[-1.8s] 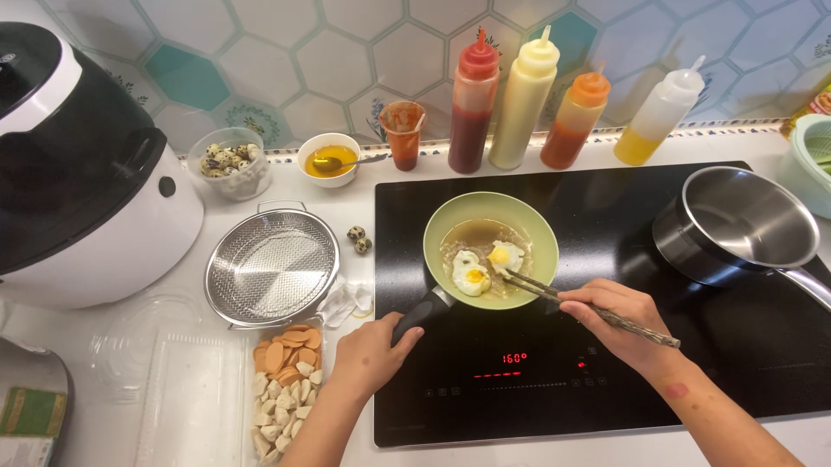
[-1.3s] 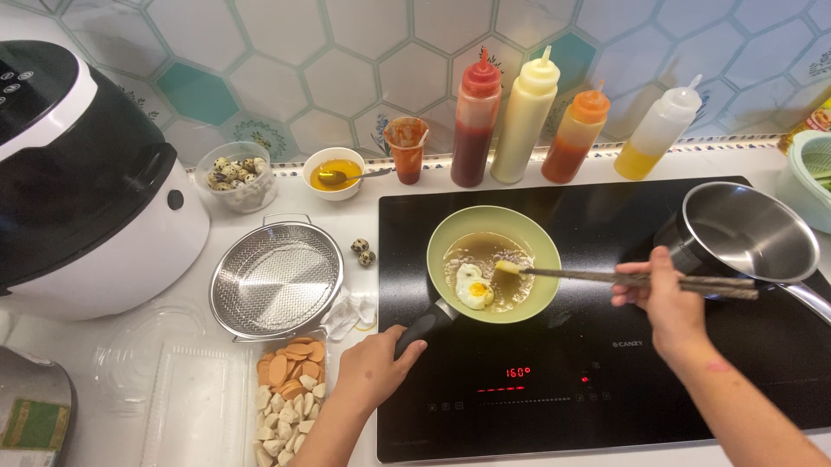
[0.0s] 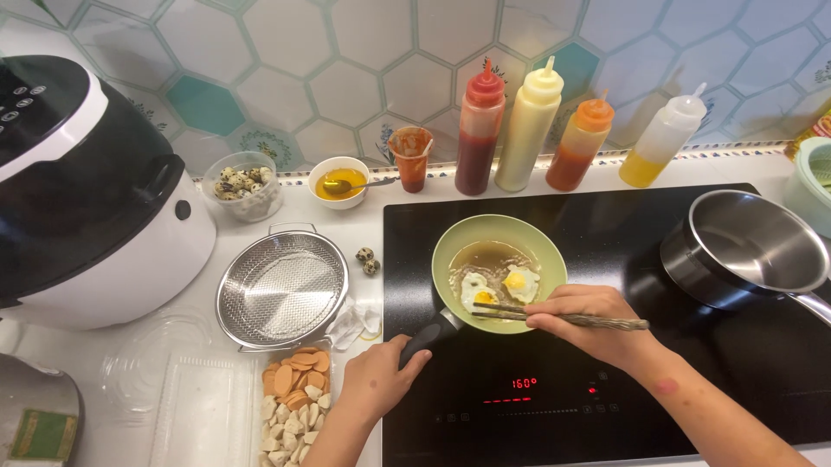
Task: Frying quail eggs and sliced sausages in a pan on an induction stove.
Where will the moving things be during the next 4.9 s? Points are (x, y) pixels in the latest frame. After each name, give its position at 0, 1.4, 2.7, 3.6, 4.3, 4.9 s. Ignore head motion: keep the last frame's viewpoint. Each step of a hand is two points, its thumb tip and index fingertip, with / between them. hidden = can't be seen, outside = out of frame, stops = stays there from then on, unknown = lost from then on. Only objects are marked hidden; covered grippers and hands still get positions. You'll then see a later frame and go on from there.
pair of wooden chopsticks: (561, 318) (514, 310) (531, 300) (564, 276) (580, 293) (528, 312)
left hand: (426, 355)/(411, 347) (425, 356)/(409, 351) (428, 357)/(410, 351) (521, 403)/(535, 393) (577, 443)/(593, 417) (234, 303)/(194, 300)
right hand: (535, 321)/(531, 309) (491, 307)/(491, 298) (508, 299)/(502, 289) (559, 265)/(548, 270) (569, 281)/(554, 283) (510, 304)/(505, 301)

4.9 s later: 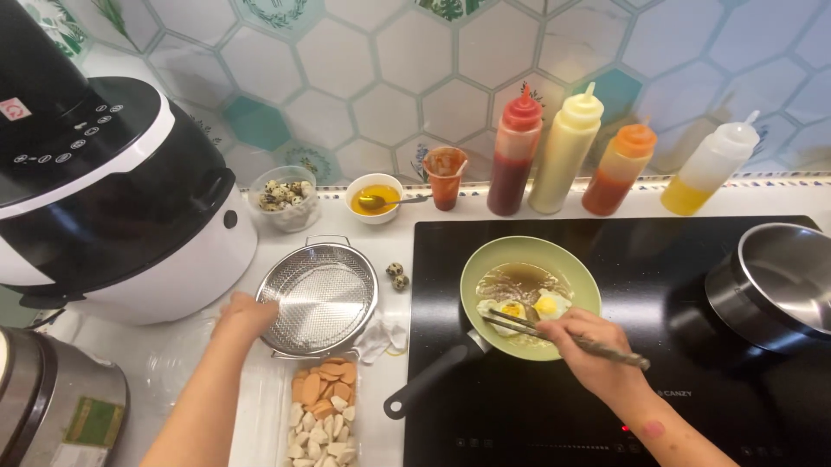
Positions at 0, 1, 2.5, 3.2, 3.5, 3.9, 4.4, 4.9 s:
pair of wooden chopsticks: (566, 339) (567, 319) (701, 287) (643, 286) (646, 355) (660, 335) (710, 267) (433, 280)
round perforated steel strainer: (317, 298) (321, 274) (456, 286) (434, 286) (430, 281) (444, 288) (452, 295) (383, 265)
fried quail egg with orange yolk: (505, 314) (505, 314) (538, 264) (416, 264) (412, 260) (426, 266) (434, 272) (367, 248)
fried quail egg with yellow yolk: (551, 306) (551, 306) (551, 306) (551, 306) (550, 305) (548, 302) (553, 257) (351, 268)
left hand: (276, 307)/(241, 302) (265, 292)/(275, 293) (392, 288)/(398, 291) (372, 296)/(379, 298) (369, 295)/(376, 297) (383, 297)/(390, 301) (390, 300)/(397, 300) (327, 281)/(338, 285)
right hand: (547, 329)/(542, 326) (550, 314)/(544, 302) (740, 257)/(691, 272) (633, 276)/(620, 279) (617, 350)/(615, 338) (657, 311)/(636, 323) (737, 229)/(689, 255) (413, 283)/(414, 278)

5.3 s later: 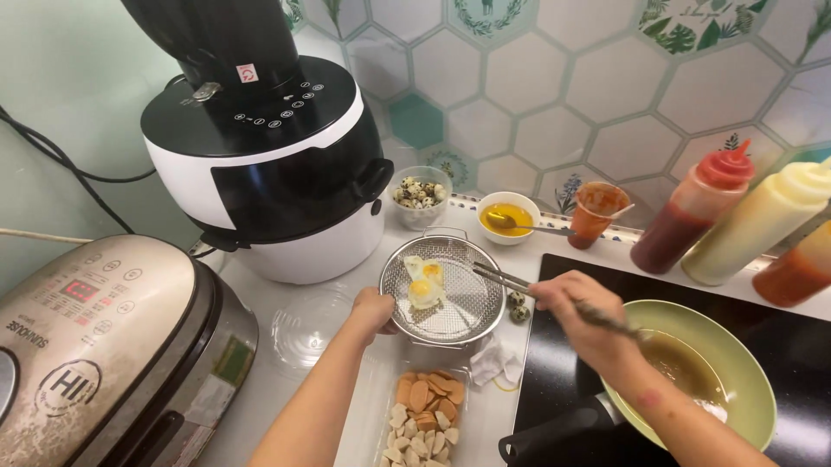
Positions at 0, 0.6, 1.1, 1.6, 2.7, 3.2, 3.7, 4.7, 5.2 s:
pair of wooden chopsticks: (556, 300) (508, 321) (510, 336) (498, 375) (480, 359) (481, 355) (499, 370) (496, 380) outside
handful of pale sausage slices: hidden hidden hidden hidden (400, 381) (398, 377) (369, 388) (426, 407) (655, 380)
left hand: (389, 304)/(399, 307) (422, 304)/(405, 270) outside/(384, 388) (426, 448)/(419, 398) (393, 352)/(408, 361) (386, 356)/(405, 344) (355, 358)/(381, 367) (412, 359)/(439, 375) (661, 387)/(663, 374)
right hand: (544, 292)/(536, 289) (481, 315)/(483, 302) (470, 358)/(474, 353) (451, 434)/(434, 383) (432, 380)/(430, 351) (441, 370)/(444, 353) (449, 399)/(436, 373) (449, 408)/(448, 381) outside

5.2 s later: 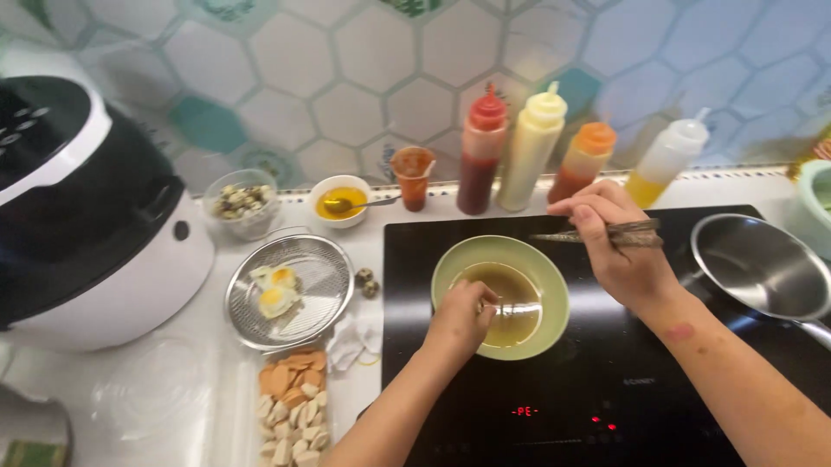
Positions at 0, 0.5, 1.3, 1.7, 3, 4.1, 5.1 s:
pair of wooden chopsticks: (600, 235) (604, 316) (609, 288) (560, 304) (544, 300) (598, 287) (540, 295)
handful of pale sausage slices: (483, 307) (513, 309) (513, 309) (522, 326) (509, 314) stops
left hand: (491, 311)/(491, 300) (548, 371)/(559, 366) (606, 443)/(620, 415) (416, 349)/(406, 336) (448, 383)/(422, 397) (434, 362)/(413, 342) (449, 379)/(427, 372)
right hand: (578, 206)/(557, 210) (594, 310)/(589, 312) (603, 283)/(595, 277) (560, 293)/(547, 293) (542, 301)/(534, 295) (600, 277)/(592, 278) (543, 287)/(532, 288)

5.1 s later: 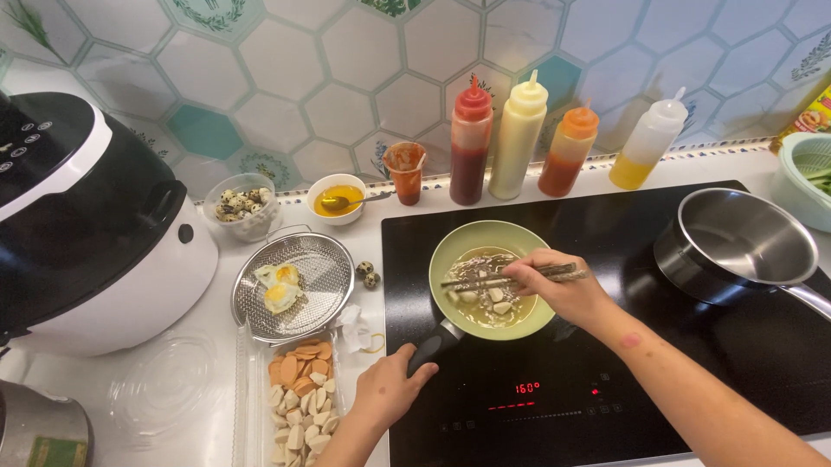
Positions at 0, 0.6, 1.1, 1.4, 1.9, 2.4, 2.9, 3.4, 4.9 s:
pair of wooden chopsticks: (514, 278) (557, 286) (554, 256) (550, 262) (590, 254) (553, 280) (524, 284) (578, 281) (520, 280)
handful of pale sausage slices: (484, 294) (491, 294) (503, 282) (492, 286) (503, 284) (484, 294) (486, 301) (507, 287) (484, 297)
right hand: (517, 270)/(507, 272) (564, 278)/(554, 281) (557, 250)/(550, 249) (535, 261)/(528, 262) (590, 249)/(585, 249) (550, 271)/(541, 274) (527, 268)/(520, 276) (574, 265)/(583, 275) (526, 267)/(516, 272)

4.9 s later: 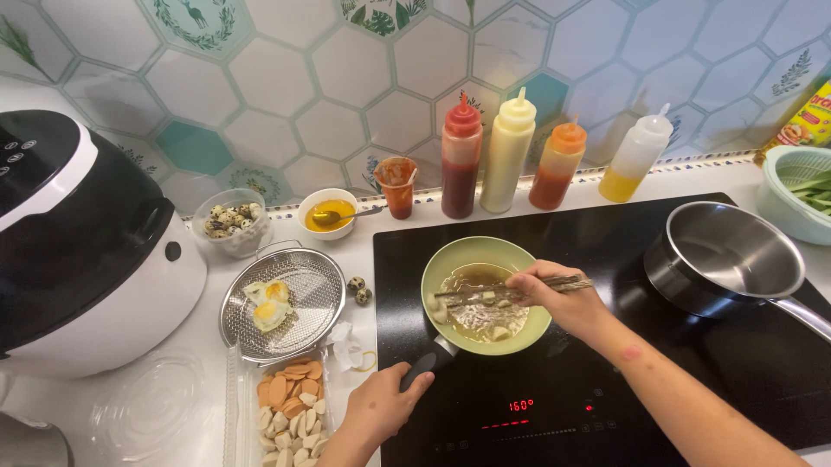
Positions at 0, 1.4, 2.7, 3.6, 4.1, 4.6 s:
pair of wooden chopsticks: (514, 292) (526, 302) (531, 314) (596, 291) (552, 277) (517, 306)
right hand: (520, 279)/(510, 283) (526, 289)/(518, 296) (536, 302)/(526, 308) (594, 267)/(588, 287) (552, 270)/(548, 272) (524, 287)/(514, 295)

